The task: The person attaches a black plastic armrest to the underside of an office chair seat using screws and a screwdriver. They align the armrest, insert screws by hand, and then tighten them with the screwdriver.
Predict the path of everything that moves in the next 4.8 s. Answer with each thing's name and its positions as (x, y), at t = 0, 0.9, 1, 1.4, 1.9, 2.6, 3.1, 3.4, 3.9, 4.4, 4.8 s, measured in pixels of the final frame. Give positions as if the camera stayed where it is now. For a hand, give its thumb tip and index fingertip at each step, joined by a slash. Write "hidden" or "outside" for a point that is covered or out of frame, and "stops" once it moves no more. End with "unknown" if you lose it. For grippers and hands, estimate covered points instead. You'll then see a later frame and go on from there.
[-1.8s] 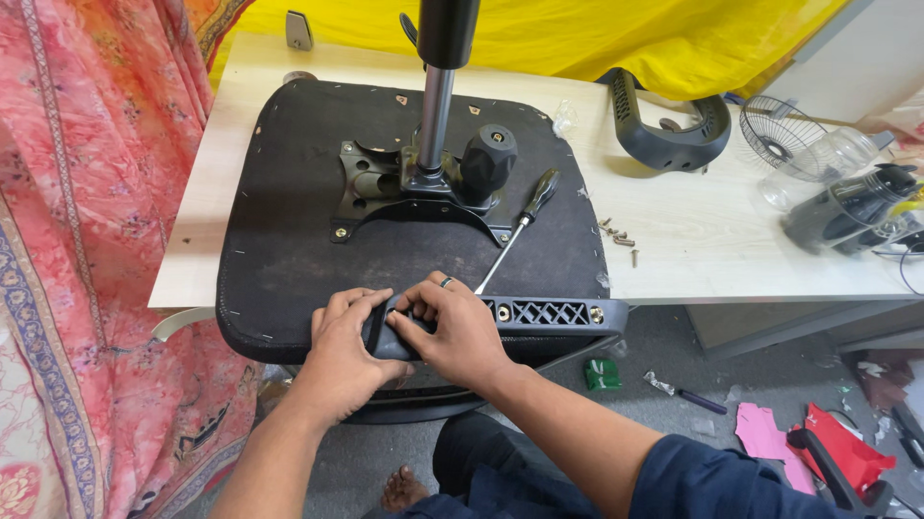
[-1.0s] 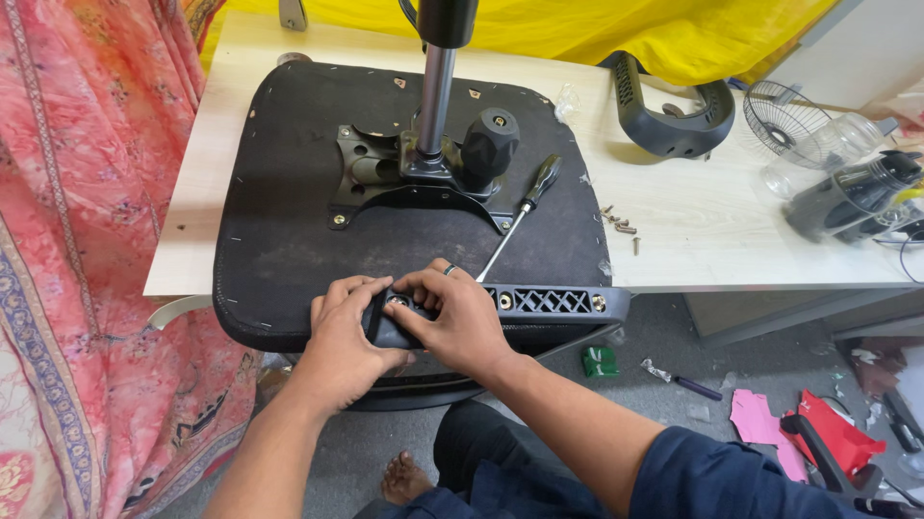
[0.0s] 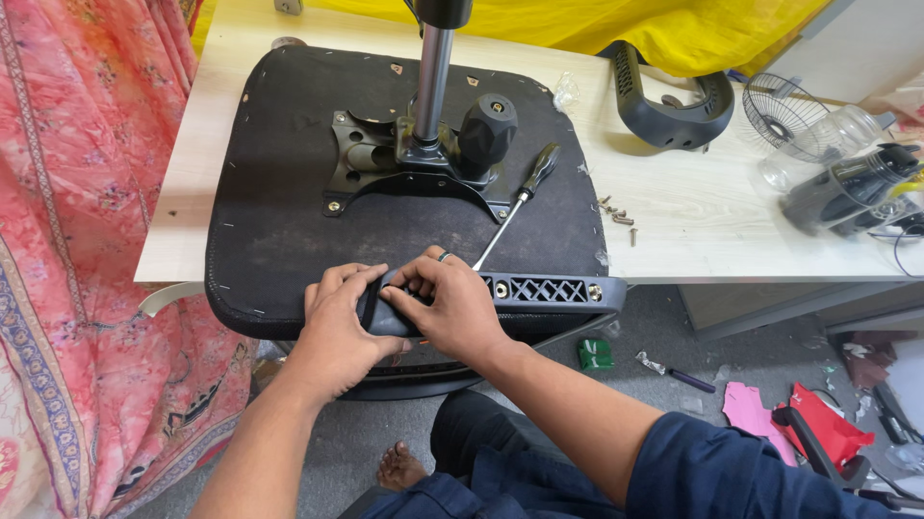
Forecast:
black plastic armrest: (510, 294) (511, 292) (510, 292) (510, 293) (509, 294) (510, 294) (507, 294) (507, 295) (506, 293) (504, 296) (570, 290)
left hand: (409, 355)/(384, 266) (407, 352)/(386, 264) (407, 353)/(386, 264) (406, 353)/(384, 265) (406, 354)/(383, 265) (415, 354)/(382, 268) (415, 353)/(379, 268) (415, 351)/(381, 267) (406, 351)/(379, 265) (414, 335)/(380, 258) (473, 297)/(478, 244)
right hand: (387, 296)/(398, 286) (388, 292)/(399, 281) (388, 297)/(401, 282) (391, 296)/(400, 281) (393, 300)/(392, 278) (385, 294)/(398, 286) (388, 293)/(398, 283) (397, 296)/(389, 282) (398, 295)/(390, 281) (393, 285)/(392, 282) (489, 277)/(479, 267)

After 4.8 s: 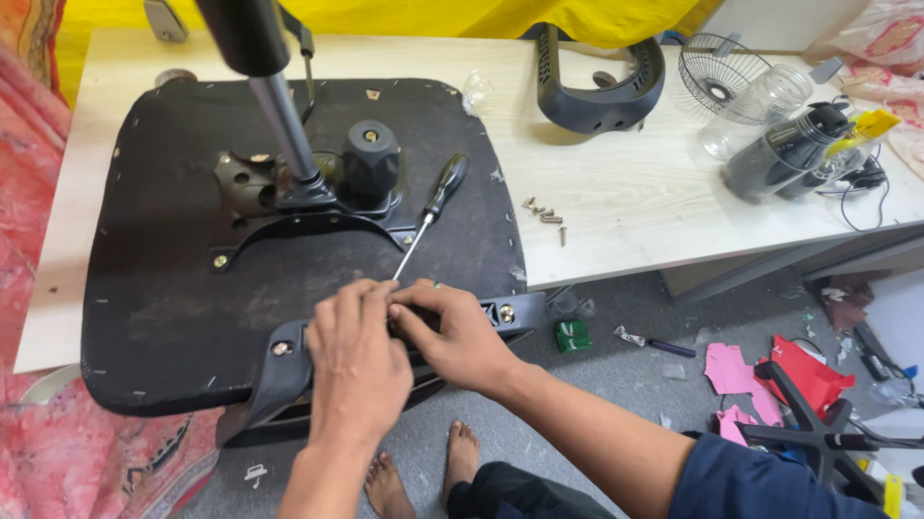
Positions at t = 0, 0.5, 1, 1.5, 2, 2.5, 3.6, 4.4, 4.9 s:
black plastic armrest: (487, 316) (393, 341) (405, 344) (406, 344) (407, 343) (405, 342) (402, 340) (408, 339) (406, 334)
small metal screw: hidden hidden hidden hidden (553, 229) (547, 227) (532, 258) (473, 320) (420, 323)
left hand: (384, 339)/(382, 282) (501, 307)/(488, 257) (506, 260)/(495, 264) unknown
right hand: (396, 316)/(388, 306) (501, 254)/(496, 245) (552, 241)/(560, 216) (553, 238)/(558, 217) (557, 236)/(562, 220) (555, 230)/(556, 225) (542, 261)/(540, 253) (485, 314)/(488, 305) (432, 316)/(429, 307)

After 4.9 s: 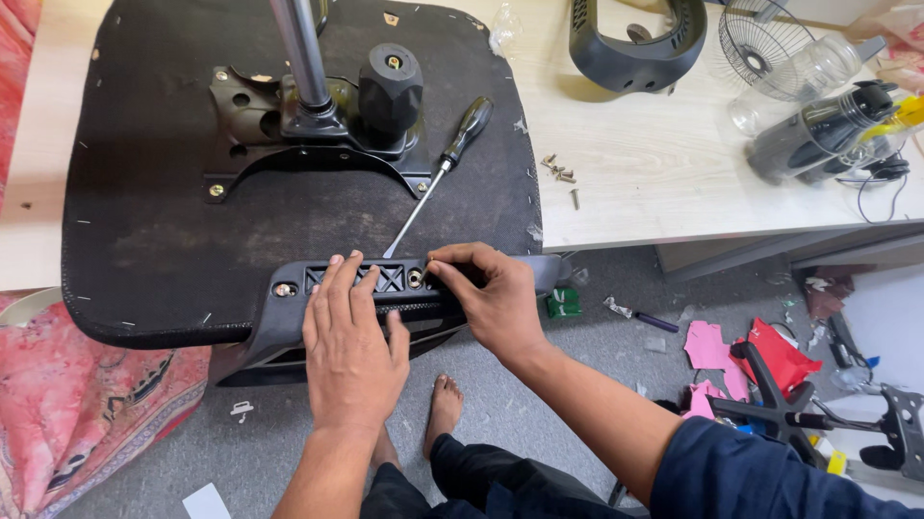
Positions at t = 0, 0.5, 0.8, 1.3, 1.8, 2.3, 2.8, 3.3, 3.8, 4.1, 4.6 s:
black plastic armrest: (409, 284) (401, 286) (394, 284) stops
small metal screw: (424, 274) (415, 277) (408, 279) (409, 279) (407, 277) (405, 279) (408, 282) stops
left hand: (394, 315)/(370, 271) (408, 317)/(370, 270) (406, 317)/(370, 267) (392, 310)/(367, 271) (367, 244)/(345, 253) (359, 243)/(340, 258) (360, 245)/(343, 257) (362, 241)/(347, 254) (362, 241)/(347, 258) (364, 239)/(349, 255) (369, 236)/(352, 252)
right hand: (438, 268)/(435, 258) (419, 285)/(423, 276) (412, 288)/(417, 282) (413, 285)/(422, 280) (409, 285)/(420, 273) (401, 286)/(418, 276) (406, 293)/(413, 282) stops

